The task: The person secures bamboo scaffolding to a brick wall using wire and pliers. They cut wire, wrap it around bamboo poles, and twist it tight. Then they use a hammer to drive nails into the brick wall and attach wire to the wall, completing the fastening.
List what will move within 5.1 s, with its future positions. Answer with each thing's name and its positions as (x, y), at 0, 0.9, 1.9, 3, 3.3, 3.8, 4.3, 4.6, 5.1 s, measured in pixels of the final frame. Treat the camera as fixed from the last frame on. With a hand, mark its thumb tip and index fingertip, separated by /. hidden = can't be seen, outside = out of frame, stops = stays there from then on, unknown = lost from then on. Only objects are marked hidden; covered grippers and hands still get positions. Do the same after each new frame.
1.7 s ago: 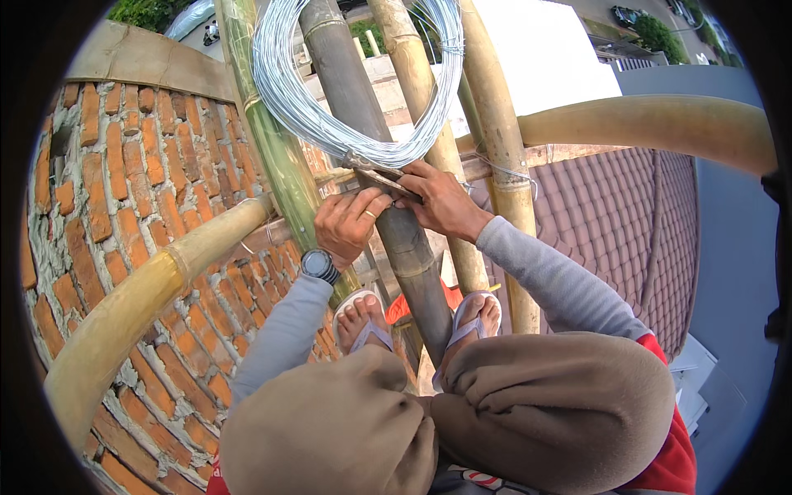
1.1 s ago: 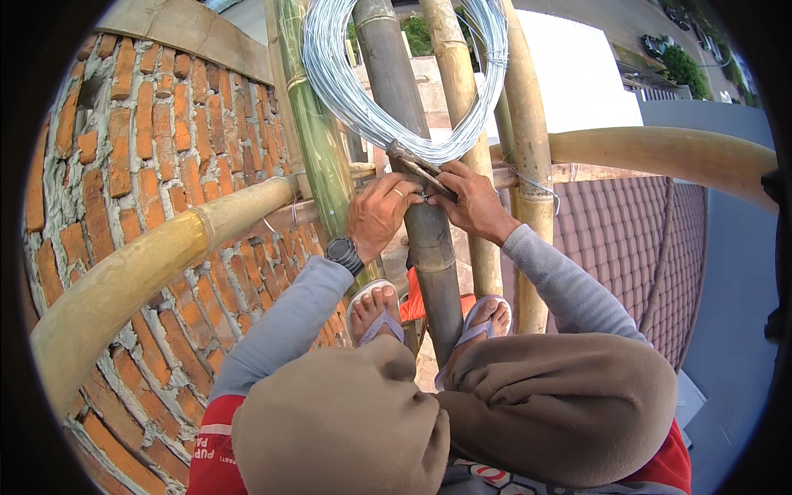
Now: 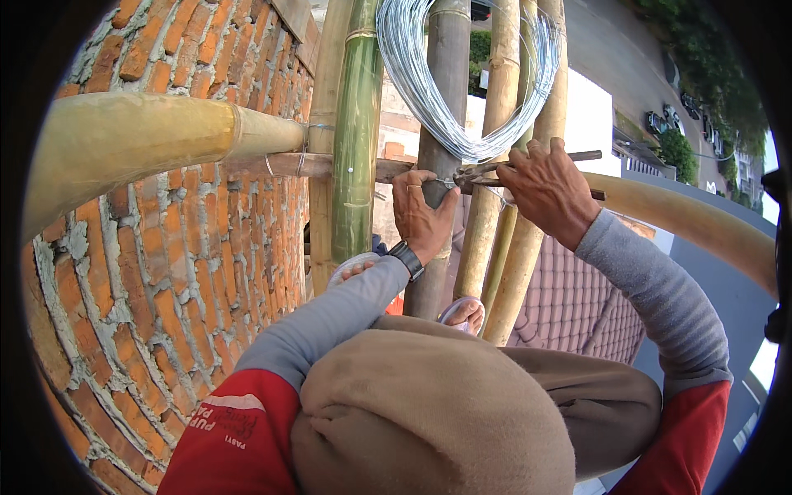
long-handled metal pliers: (507, 173) (484, 158) (496, 158) (491, 160) (495, 164) stops
right hand: (514, 181)/(518, 175) (515, 158)/(516, 147) (527, 163)/(487, 155) (499, 164)/(489, 160) (507, 172)/(490, 163) (508, 171)/(474, 145) (513, 179)/(500, 166) (512, 174)/(510, 165) (510, 169)/(500, 152)

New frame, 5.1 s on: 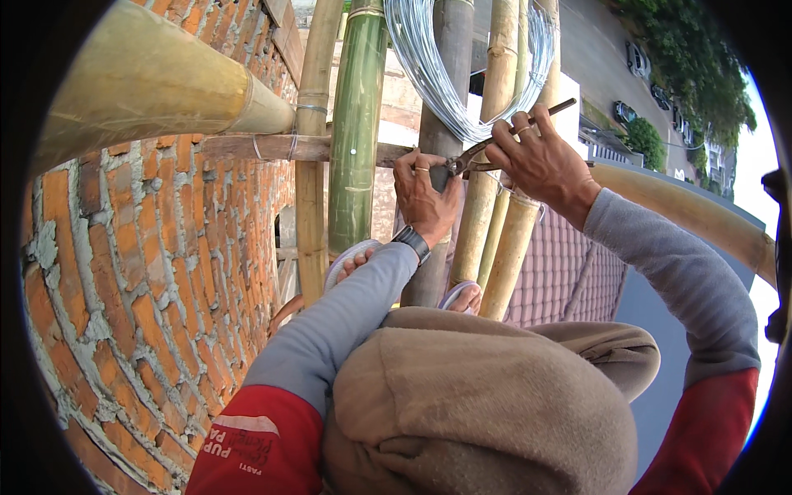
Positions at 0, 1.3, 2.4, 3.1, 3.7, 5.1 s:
long-handled metal pliers: (493, 152) (486, 163) (521, 182) (506, 171) (498, 193) (509, 206)
left hand: (456, 175)/(438, 160) (458, 178)/(440, 159) (543, 179)/(538, 137) (538, 185)/(541, 150) (521, 214)/(531, 193) (515, 226)/(528, 194)
right hand: (513, 155)/(503, 138) (502, 161)/(531, 179) (546, 199)/(545, 191) (567, 213)/(571, 190) (527, 246)/(535, 239) (541, 229)/(535, 227)

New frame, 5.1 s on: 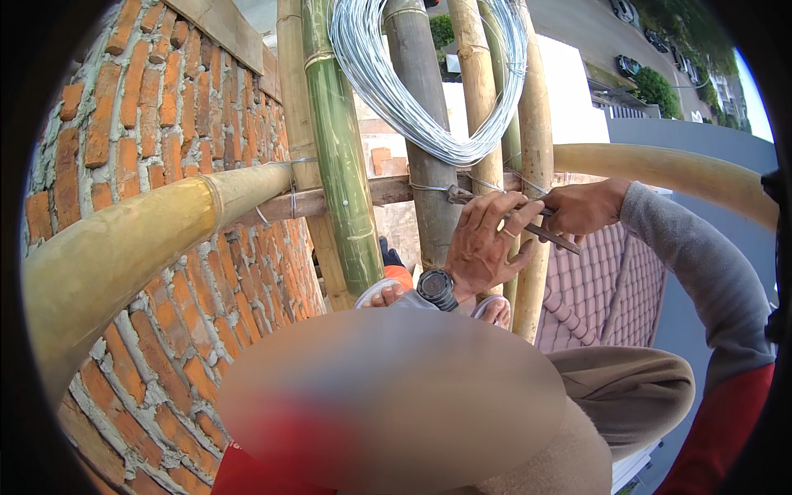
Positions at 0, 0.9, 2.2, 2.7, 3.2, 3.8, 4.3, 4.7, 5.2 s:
long-handled metal pliers: (514, 218) (467, 240) (518, 177) (554, 201) (565, 252) (576, 267) (552, 218) (549, 213) (565, 197)
length of silver tie wire: hidden hidden hidden (483, 233) (471, 279) (489, 324) (447, 244) (440, 252) (453, 226)
left hand: (523, 239)/(527, 205) (420, 186)/(402, 179) (464, 170)/(463, 154) (465, 227)/(465, 213) (397, 112)/(386, 111) (408, 262)/(414, 268) (350, 83)/(349, 95) (337, 109)/(304, 99) (388, 115)/(373, 125)
right hand: (551, 235)/(547, 231) (484, 271)/(491, 256) (499, 202)/(495, 198) (538, 200)/(515, 217) (550, 264)/(534, 280) (559, 280)/(554, 290) (532, 234)/(525, 233) (526, 225)/(518, 223) (542, 206)/(536, 202)

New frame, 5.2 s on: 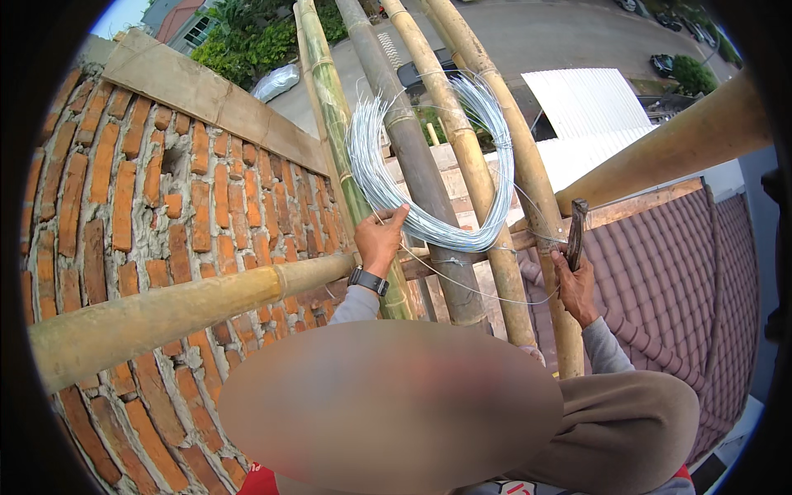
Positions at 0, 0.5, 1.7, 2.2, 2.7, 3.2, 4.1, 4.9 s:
long-handled metal pliers: (575, 238) (557, 218) (473, 126) (516, 252) (533, 281) (547, 272) (518, 274) (523, 271)
length of silver tie wire: (470, 288) (460, 276) (322, 234) (146, 392) (170, 364) (182, 342) (196, 351) (399, 288)
left hand: (402, 210)/(397, 219) (380, 204)/(383, 211) (273, 262)/(304, 297) (81, 334)/(112, 354) (95, 291)/(119, 306) (106, 268)/(129, 283) (104, 265)/(130, 291) (276, 166)/(293, 148)
right hand: (551, 253)/(552, 251) (535, 236)/(536, 238) (474, 169)/(467, 172) (526, 263)/(532, 241) (535, 298)/(547, 291) (532, 287)/(550, 281) (530, 269)/(533, 232) (506, 350)/(492, 328)

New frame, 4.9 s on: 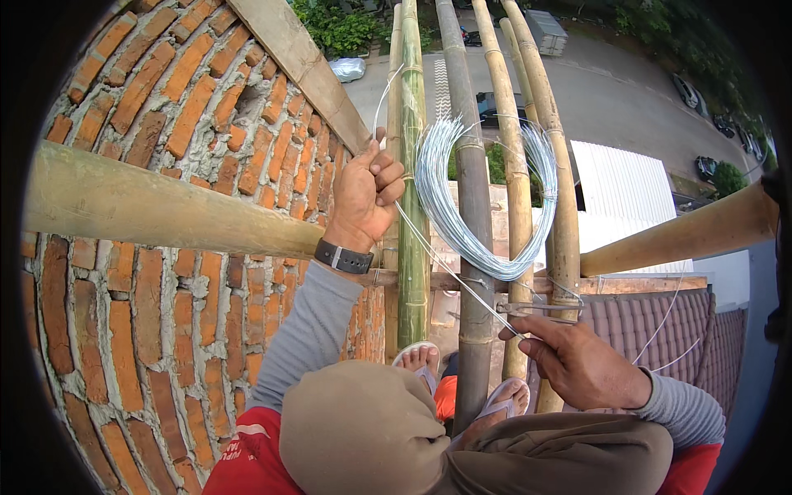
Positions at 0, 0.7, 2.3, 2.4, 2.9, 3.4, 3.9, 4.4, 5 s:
length of silver tie wire: (455, 277) (521, 174) (458, 330) (459, 363) (533, 377) (551, 394) (552, 373) (542, 379) (542, 376)
left hand: (376, 140)/(395, 131) (469, 235)/(494, 237) (416, 237)/(421, 248) (427, 288)/(425, 299) (387, 264)/(389, 267) (413, 298)/(424, 304) (416, 293)/(427, 298) (382, 266)/(383, 267) (404, 231)/(414, 243)
right hand: (528, 353)/(517, 335) (572, 124)/(554, 123) (498, 373)/(489, 351) (508, 398)/(495, 378) (466, 372)/(470, 358) (435, 345)/(442, 340) (430, 332)/(427, 319) (428, 324)/(426, 313) (425, 313)/(423, 301)

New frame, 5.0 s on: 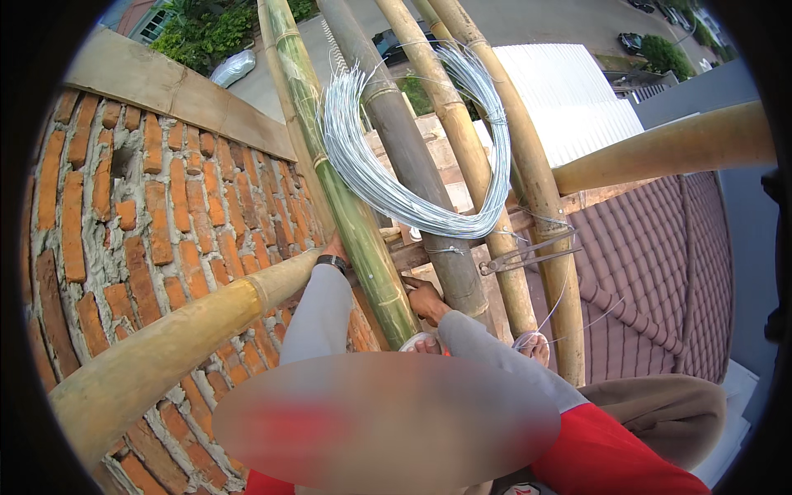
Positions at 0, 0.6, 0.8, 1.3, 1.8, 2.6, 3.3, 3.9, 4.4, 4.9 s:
length of silver tie wire: (551, 312) (412, 298) (412, 290) (426, 258) (389, 253) (415, 289) (366, 295) (387, 277) (382, 260) (373, 272)
left hand: (344, 214)/(361, 220) (321, 228)/(330, 230) (323, 239)/(334, 240) (350, 272)/(356, 269) (345, 260)/(351, 258) (334, 284)/(339, 278) (361, 339)/(373, 330) (342, 257)/(347, 251) (386, 257)/(392, 250) (350, 259)/(351, 252)
right hand: (403, 292)/(396, 278) (431, 343)/(435, 339) (442, 317)/(444, 313) (439, 244)/(452, 243) (397, 232)/(410, 232) (460, 278)/(477, 281) (415, 300)/(417, 296) (438, 296)/(446, 296) (382, 237)/(392, 230) (397, 279)/(384, 249)

